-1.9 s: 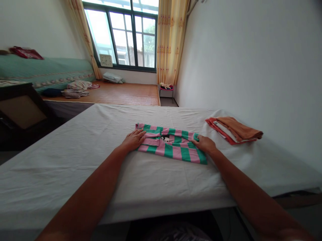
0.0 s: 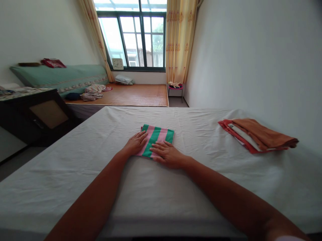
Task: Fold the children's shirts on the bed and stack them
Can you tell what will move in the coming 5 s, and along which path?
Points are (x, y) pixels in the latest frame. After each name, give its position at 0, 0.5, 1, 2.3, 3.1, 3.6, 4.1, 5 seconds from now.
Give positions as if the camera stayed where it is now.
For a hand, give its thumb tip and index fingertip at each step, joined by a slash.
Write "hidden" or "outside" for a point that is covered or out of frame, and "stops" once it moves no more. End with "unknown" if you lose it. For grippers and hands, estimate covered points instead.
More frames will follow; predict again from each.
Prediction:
green and pink striped shirt: (155, 141) (156, 142) (156, 142) hidden (260, 131) (257, 131) (257, 130) (256, 129)
right hand: (156, 156)/(152, 147) (166, 139)/(170, 129) (163, 141)/(162, 140) unknown

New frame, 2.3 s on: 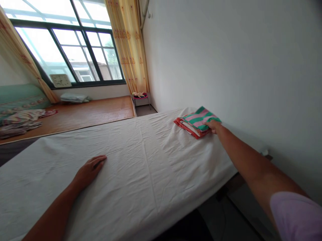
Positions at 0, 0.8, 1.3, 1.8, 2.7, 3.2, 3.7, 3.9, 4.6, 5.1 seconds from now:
green and pink striped shirt: hidden (199, 122) (198, 122) (197, 122) (195, 121) (195, 121) (181, 115) (138, 115) (97, 150) (60, 182)
white shirt: (192, 129) (192, 129) (192, 129) (192, 129) (192, 129) (186, 131) (173, 129) (126, 135) (99, 153) (76, 169)
orange-red shirt with lettering: (188, 130) (188, 130) (188, 130) (188, 130) (188, 130) (184, 132) (178, 132) (142, 137) (119, 149) (103, 158)
left hand: (104, 163)/(107, 158) (105, 162)/(108, 157) (105, 162)/(108, 157) (105, 162)/(108, 157) (105, 162)/(108, 157) (104, 162)/(109, 157) (102, 166)/(109, 160) (90, 160)/(96, 154) unknown

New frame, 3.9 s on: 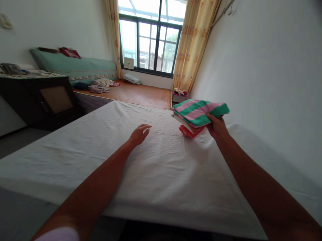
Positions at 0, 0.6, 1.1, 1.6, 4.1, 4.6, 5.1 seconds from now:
green and pink striped shirt: (199, 110) (155, 125) (126, 135) (114, 111) (124, 116) hidden hidden
rust-brown shirt: hidden hidden (139, 135) (80, 148) stops
white shirt: (185, 123) (157, 128) (141, 131) (139, 128) (124, 132) (139, 93) (132, 112)
orange-red shirt with lettering: (190, 131) (164, 132) (150, 132) (151, 123) stops
light pink shirt: hidden hidden (150, 115) (149, 105) (167, 133) (167, 133) (168, 131)
right hand: (207, 114)/(210, 112) (155, 116)/(156, 117) (146, 132)/(142, 127) (156, 78)/(154, 81) (155, 140)/(150, 140) (160, 136)/(157, 137) (165, 136)/(161, 136)

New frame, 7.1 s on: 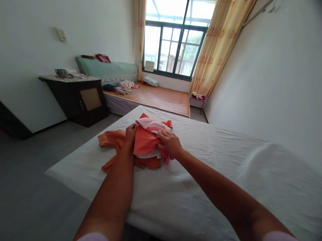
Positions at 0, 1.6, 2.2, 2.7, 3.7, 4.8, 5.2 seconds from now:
orange-red shirt with lettering: (146, 140) (158, 130) (165, 121) (154, 143) (155, 137) (176, 151) (176, 151)
light pink shirt: (156, 126) (179, 142) (179, 142) (179, 142) (225, 149) (313, 195) (278, 221)
left hand: (141, 125)/(138, 128) (129, 117)/(134, 123) unknown
right hand: (157, 144)/(155, 138) (194, 117)/(193, 115) (221, 102)/(222, 104) (177, 137)/(174, 132) (247, 154)/(240, 155) (256, 171)/(240, 170) (242, 165)/(238, 168)

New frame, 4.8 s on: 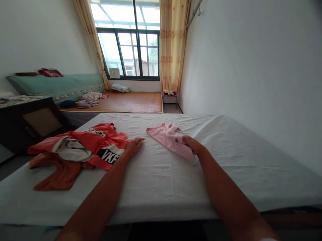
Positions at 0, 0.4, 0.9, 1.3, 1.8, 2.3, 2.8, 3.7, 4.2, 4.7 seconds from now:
light pink shirt: (172, 139) (169, 167) (173, 165) (156, 153) (167, 145) (168, 143) (165, 146) (168, 156) (165, 143) (165, 144)
left hand: (143, 142)/(146, 140) (145, 141)/(148, 141) (163, 149)/(163, 149) (129, 133)/(130, 135) (143, 146)/(144, 146) (145, 144)/(146, 143) (136, 121)/(134, 121) (140, 176)/(143, 175) (139, 140)/(140, 138) (135, 154)/(138, 151)
right hand: (181, 139)/(177, 143) (178, 139)/(179, 142) (180, 136)/(180, 135) (168, 159)/(163, 152) (190, 135)/(188, 129) (180, 154)/(176, 151) (197, 115)/(196, 111) (206, 163)/(200, 162) (193, 140)/(192, 137) (195, 150)/(194, 150)

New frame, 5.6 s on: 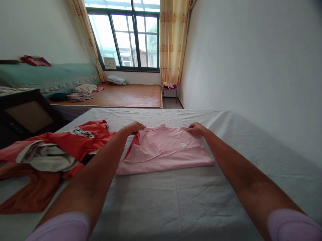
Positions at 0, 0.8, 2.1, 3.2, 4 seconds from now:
left hand: (147, 128)/(144, 130) (148, 153)/(152, 146) (138, 138)/(137, 134) (143, 148)/(144, 148) (148, 148)/(141, 138)
right hand: (187, 131)/(189, 130) (199, 142)/(196, 140) (194, 146)/(187, 147) (195, 144)/(187, 144) (194, 142)/(193, 136)

